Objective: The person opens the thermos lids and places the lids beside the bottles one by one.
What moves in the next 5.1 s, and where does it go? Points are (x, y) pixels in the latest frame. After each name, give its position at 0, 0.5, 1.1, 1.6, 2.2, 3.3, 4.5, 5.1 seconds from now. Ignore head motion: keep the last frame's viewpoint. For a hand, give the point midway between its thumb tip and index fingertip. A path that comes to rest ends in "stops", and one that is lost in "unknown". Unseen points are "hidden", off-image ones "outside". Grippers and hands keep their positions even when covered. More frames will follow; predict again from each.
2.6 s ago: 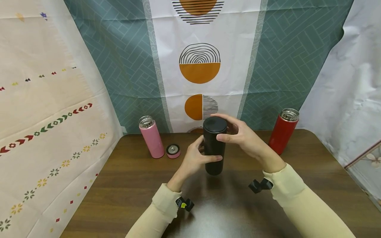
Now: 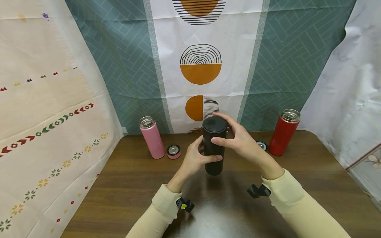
black thermos bottle: (214, 153) (214, 153) (214, 154) (212, 153) (211, 151) (198, 148) (162, 154) (148, 155)
black thermos lid: (214, 126) (214, 127) (216, 125) (222, 118) (225, 119) (223, 133) (195, 153) (178, 163)
left hand: (216, 147) (216, 146) (216, 147) (214, 146) (213, 145) (199, 142) (161, 147) (144, 149)
right hand: (211, 125) (211, 125) (212, 125) (219, 117) (222, 117) (224, 130) (192, 153) (175, 163)

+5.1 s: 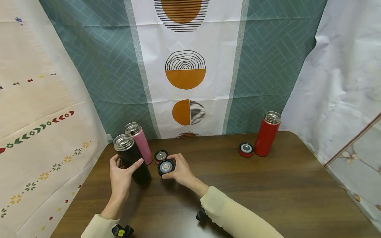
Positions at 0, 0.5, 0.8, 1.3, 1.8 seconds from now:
black thermos lid: (166, 168) (158, 173) stops
left hand: (130, 156) (125, 159) (125, 158) (125, 159) (118, 157)
right hand: (162, 169) (154, 174) (154, 174) (153, 175) (155, 166)

